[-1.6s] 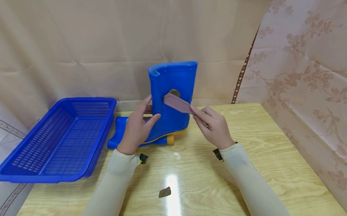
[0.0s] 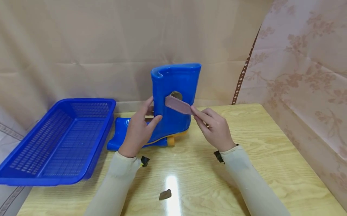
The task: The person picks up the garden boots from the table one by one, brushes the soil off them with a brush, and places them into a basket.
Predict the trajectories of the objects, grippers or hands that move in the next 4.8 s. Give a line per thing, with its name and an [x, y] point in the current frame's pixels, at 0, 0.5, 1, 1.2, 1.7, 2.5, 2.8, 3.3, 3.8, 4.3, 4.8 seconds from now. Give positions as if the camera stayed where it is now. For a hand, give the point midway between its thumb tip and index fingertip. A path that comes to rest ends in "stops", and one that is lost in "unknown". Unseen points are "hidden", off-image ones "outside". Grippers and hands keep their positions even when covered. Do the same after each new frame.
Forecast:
brown clump of soil: [176, 95] [172, 95] [169, 95] [178, 97] [169, 94] [169, 94] [167, 95] [174, 94] [181, 98] [170, 94] [179, 96]

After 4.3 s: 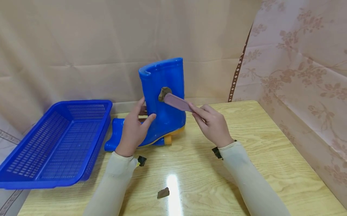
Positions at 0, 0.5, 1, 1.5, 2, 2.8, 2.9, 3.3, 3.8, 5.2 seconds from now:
blue rubber boot with yellow sole: [164, 107] [170, 109] [163, 107] [168, 109] [164, 107] [167, 109] [167, 108] [160, 107] [163, 114] [165, 119]
pink cleaning brush: [182, 104] [182, 105] [182, 106] [180, 106] [183, 105] [183, 106] [183, 106] [183, 106] [177, 109] [176, 110]
brown clump of soil: [164, 93] [174, 94] [163, 93] [171, 94] [165, 93] [171, 94] [170, 93] [164, 92] [170, 97] [173, 101]
left hand: [152, 104] [159, 108] [153, 104] [157, 107] [155, 105] [155, 105] [153, 104] [148, 102] [148, 102] [153, 105]
right hand: [191, 110] [190, 111] [191, 111] [189, 111] [191, 111] [192, 111] [193, 111] [191, 112] [187, 114] [186, 115]

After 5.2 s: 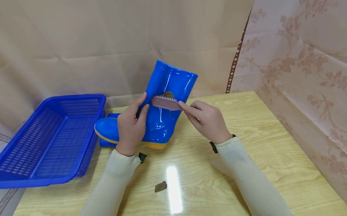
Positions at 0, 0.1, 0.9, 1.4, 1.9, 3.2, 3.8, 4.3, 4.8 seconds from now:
blue rubber boot with yellow sole: [160, 113] [160, 114] [155, 112] [160, 117] [160, 120] [158, 120] stops
pink cleaning brush: [172, 104] [173, 104] [181, 99] [180, 103] [179, 107] [181, 104] [188, 109] [180, 104] [185, 108]
brown clump of soil: [168, 95] [168, 95] [162, 100] [164, 106] [165, 110] [167, 109] [169, 107] [171, 110] [165, 110]
left hand: [148, 100] [148, 100] [146, 99] [153, 102] [155, 104] [151, 104] [148, 104] stops
right hand: [182, 109] [183, 108] [190, 104] [189, 106] [186, 110] [189, 109] [194, 111] [189, 108] [191, 111]

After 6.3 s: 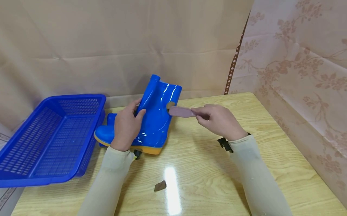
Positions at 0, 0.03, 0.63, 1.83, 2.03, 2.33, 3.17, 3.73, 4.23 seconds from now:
blue rubber boot with yellow sole: [153, 119] [153, 119] [153, 119] [151, 101] [151, 101] [151, 100] [150, 102] [144, 96] [103, 86]
pink cleaning brush: [187, 113] [187, 113] [185, 111] [194, 93] [191, 94] [190, 94] [189, 97] [191, 96] [192, 96]
brown clump of soil: [170, 106] [170, 106] hidden [181, 124] stops
left hand: [143, 104] [143, 104] [143, 104] [134, 95] [136, 96] [136, 95] [142, 102] [136, 99] [93, 87]
right hand: [194, 114] [195, 114] [191, 113] [202, 105] [200, 106] [199, 106] [198, 107] [201, 107] [201, 106]

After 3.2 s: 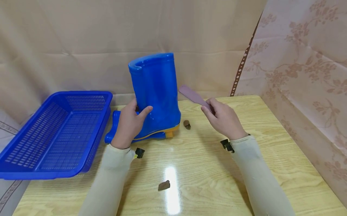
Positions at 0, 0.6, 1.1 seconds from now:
blue rubber boot with yellow sole: [157, 101] [152, 96] [111, 84]
left hand: [149, 101] [143, 99] [102, 85]

